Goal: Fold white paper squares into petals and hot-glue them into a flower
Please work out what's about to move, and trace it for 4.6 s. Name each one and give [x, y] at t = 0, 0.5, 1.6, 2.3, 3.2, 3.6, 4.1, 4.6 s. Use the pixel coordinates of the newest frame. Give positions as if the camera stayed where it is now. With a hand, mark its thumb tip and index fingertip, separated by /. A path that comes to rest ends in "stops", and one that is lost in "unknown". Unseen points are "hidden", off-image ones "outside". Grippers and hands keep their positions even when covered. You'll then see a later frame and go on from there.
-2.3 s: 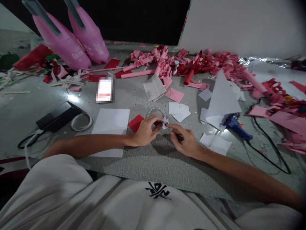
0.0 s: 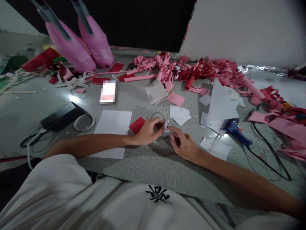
right hand: [172, 137]/[167, 129] [170, 137]/[165, 129] [170, 137]/[165, 128] [169, 137]/[165, 128] [176, 134]/[177, 123] [174, 133]/[173, 123] [174, 133]/[172, 128] [174, 135]/[173, 131]

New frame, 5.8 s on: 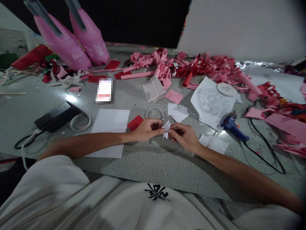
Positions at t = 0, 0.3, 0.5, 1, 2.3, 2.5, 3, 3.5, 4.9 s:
white folded paper flower: [166, 129] [166, 131] [167, 129] [167, 129] [166, 122] stops
blue hot glue gun: [233, 127] [233, 127] [233, 127] [233, 127] [212, 124] [209, 123] [191, 136] [189, 136] [195, 117]
left hand: [167, 131]/[161, 132] [167, 133]/[162, 134] [168, 130]/[162, 132] [168, 130]/[164, 130] [165, 124]/[163, 122] [166, 126]/[164, 124] [166, 126]/[164, 127] stops

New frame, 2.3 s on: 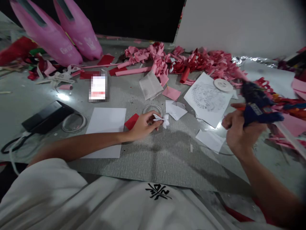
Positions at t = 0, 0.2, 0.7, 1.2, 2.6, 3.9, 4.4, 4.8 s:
blue hot glue gun: [211, 121] [208, 120] [190, 133] [188, 133] [193, 115] [190, 128] stops

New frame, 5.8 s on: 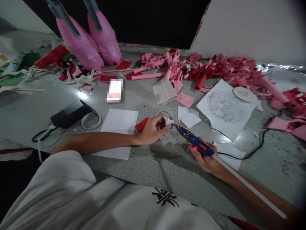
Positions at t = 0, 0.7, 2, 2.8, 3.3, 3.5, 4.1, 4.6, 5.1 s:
blue hot glue gun: [195, 141] [195, 143] [202, 131] [199, 128] [200, 126] [200, 126] [199, 128] [199, 130] [221, 134]
right hand: [189, 146]/[190, 150] [187, 147]/[187, 145] [199, 137]/[200, 150] [201, 133]/[200, 144] [201, 130]/[197, 139] [201, 130]/[196, 138] [199, 133]/[191, 138] [197, 137]/[188, 140] [214, 140]/[199, 135]

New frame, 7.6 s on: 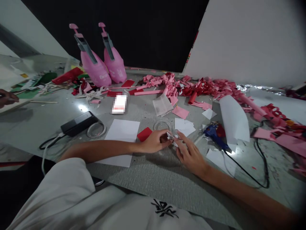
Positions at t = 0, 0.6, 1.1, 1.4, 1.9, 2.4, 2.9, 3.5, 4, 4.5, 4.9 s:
left hand: [174, 143]/[172, 140] [176, 146]/[173, 136] [176, 144]/[173, 135] [176, 143]/[173, 135] [175, 140]/[173, 133] [173, 136]/[173, 131] [171, 134]/[173, 131] [171, 134]/[173, 131] [172, 136]/[173, 130] [177, 147]/[175, 139] [174, 145]/[173, 135]
right hand: [178, 149]/[172, 140] [181, 145]/[175, 140] [181, 145]/[181, 137] [182, 144]/[183, 140] [183, 142]/[185, 138] [182, 143]/[183, 139] [183, 143]/[182, 138] [183, 142]/[182, 138] [184, 142]/[180, 139] [182, 143]/[180, 141] [180, 145]/[179, 143]

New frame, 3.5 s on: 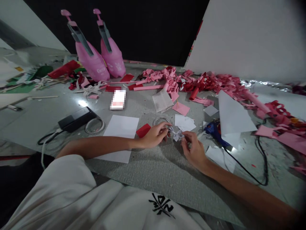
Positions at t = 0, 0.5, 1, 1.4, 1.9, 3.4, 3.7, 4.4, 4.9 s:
white folded paper flower: [176, 135] [176, 132] [175, 135] [174, 134] [171, 132] [168, 127] stops
blue hot glue gun: [216, 134] [216, 134] [216, 134] [216, 134] [216, 134] [197, 129] [191, 140] [189, 137] [191, 134]
left hand: [171, 129]/[174, 126] [172, 132]/[174, 125] [177, 143]/[175, 135] [174, 141]/[173, 131] [174, 135]/[170, 130] [171, 128]/[167, 125] [171, 128]/[167, 125] [170, 128]/[167, 126] [170, 129]/[168, 127]
right hand: [183, 138]/[182, 134] [184, 137]/[180, 134] [182, 138]/[180, 136] [180, 141]/[179, 139] [179, 143]/[175, 139] [192, 133]/[191, 131] [187, 144]/[187, 141] [186, 141]/[186, 144] [187, 139]/[188, 143]

